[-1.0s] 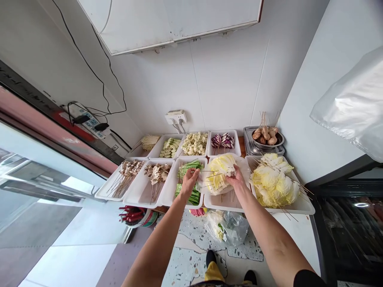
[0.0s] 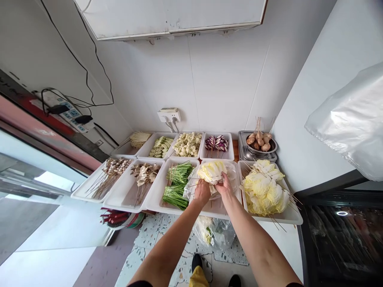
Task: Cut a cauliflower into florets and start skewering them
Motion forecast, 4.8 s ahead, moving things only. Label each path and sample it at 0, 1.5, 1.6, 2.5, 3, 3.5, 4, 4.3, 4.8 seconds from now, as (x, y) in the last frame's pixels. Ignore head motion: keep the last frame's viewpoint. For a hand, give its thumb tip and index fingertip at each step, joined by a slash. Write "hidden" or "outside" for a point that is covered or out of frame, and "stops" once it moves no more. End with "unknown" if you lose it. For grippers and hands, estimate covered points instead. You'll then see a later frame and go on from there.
bunch of napa cabbage skewers: (211, 173) (209, 178) (206, 178) (210, 181) stops
right hand: (222, 171)/(221, 171) (218, 171)/(218, 173) (218, 171)/(218, 174) (237, 180)/(237, 174) (277, 186)/(280, 189) (278, 183)/(276, 187) (276, 184)/(275, 184) (273, 186)/(274, 189) (270, 183)/(272, 187)

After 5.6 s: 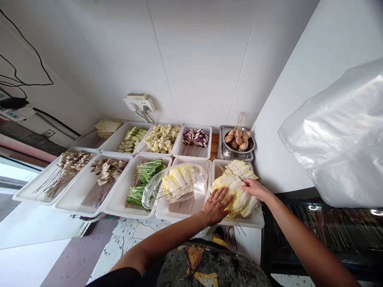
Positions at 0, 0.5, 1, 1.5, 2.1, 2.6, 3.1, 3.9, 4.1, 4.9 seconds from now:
clear plastic bag: (177, 183) (177, 183) (177, 183) (177, 183) (177, 183) (177, 183) (177, 183) (179, 179) (180, 178) (186, 177)
bunch of napa cabbage skewers: (235, 194) (235, 195) (237, 197) (245, 168) (234, 195) (233, 197) (212, 198) (182, 208) (181, 205) (178, 188)
left hand: (231, 213)/(234, 196) (229, 212)/(233, 197) (227, 212)/(232, 197) (211, 193)/(214, 181) (216, 207)/(218, 197) (217, 208)/(220, 195) (159, 187)/(146, 175) (151, 176)/(152, 185) (152, 177)/(153, 186) (155, 174)/(158, 180)
right hand: (239, 186)/(239, 186) (237, 188)/(238, 185) (240, 189)/(233, 182) (253, 160)/(246, 160) (234, 187)/(234, 183) (233, 188)/(232, 187) (216, 177)/(204, 186) (185, 190)/(175, 199) unknown

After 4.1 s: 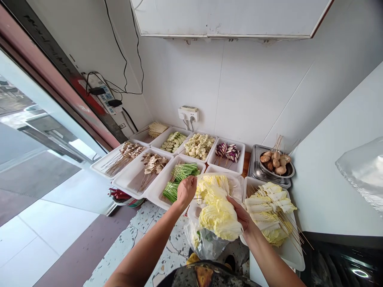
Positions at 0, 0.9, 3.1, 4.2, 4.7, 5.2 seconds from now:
bunch of napa cabbage skewers: (219, 211) (214, 194) (210, 189) (209, 183) (215, 189) (216, 189)
left hand: (196, 178)/(195, 186) (199, 175)/(199, 182) (205, 172)/(200, 173) (203, 177)/(201, 172) (211, 204)/(211, 193) (210, 200)/(208, 188)

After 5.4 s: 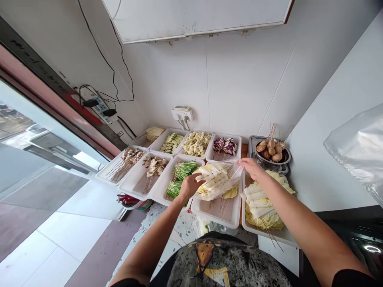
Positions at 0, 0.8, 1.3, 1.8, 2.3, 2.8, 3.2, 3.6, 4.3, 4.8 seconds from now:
clear plastic bag: (219, 180) (220, 169) (206, 169) (225, 190) outside hidden hidden hidden hidden hidden
bunch of napa cabbage skewers: (215, 182) (208, 172) (199, 170) (221, 191) outside hidden hidden hidden hidden hidden
left hand: (204, 179)/(201, 174) (190, 176)/(195, 163) (203, 146)/(204, 135) (234, 172)/(238, 141) outside unknown
right hand: (237, 161)/(238, 163) (228, 129)/(231, 126) (209, 144)/(212, 142) unknown

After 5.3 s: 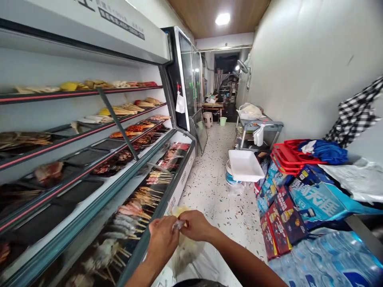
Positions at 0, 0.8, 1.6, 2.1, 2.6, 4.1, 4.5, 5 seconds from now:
clear plastic bag: (190, 254) (217, 179) (195, 151) (211, 139) (216, 135) (208, 137) stops
bunch of napa cabbage skewers: (187, 246) hidden hidden (212, 138) (217, 135) (209, 136) stops
left hand: (175, 226)/(180, 228) (221, 182)/(219, 179) (206, 141)/(206, 142) (209, 135)/(208, 134) (212, 131)/(213, 133) (208, 131)/(208, 134) (206, 130)/(206, 134) (204, 128)/(205, 134)

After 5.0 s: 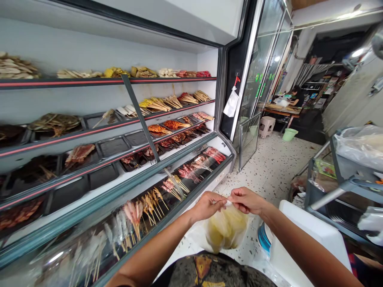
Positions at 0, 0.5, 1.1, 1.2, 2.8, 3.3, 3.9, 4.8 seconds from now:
clear plastic bag: (224, 228) (221, 224) (223, 226) (225, 225) hidden (187, 237) (186, 231) (210, 221)
bunch of napa cabbage skewers: (226, 228) (222, 224) (224, 225) (226, 225) hidden (189, 233) (190, 229) (210, 220)
right hand: (228, 197)/(236, 202) (226, 193)/(233, 200) (232, 205)/(231, 208) (233, 205)/(231, 207) unknown

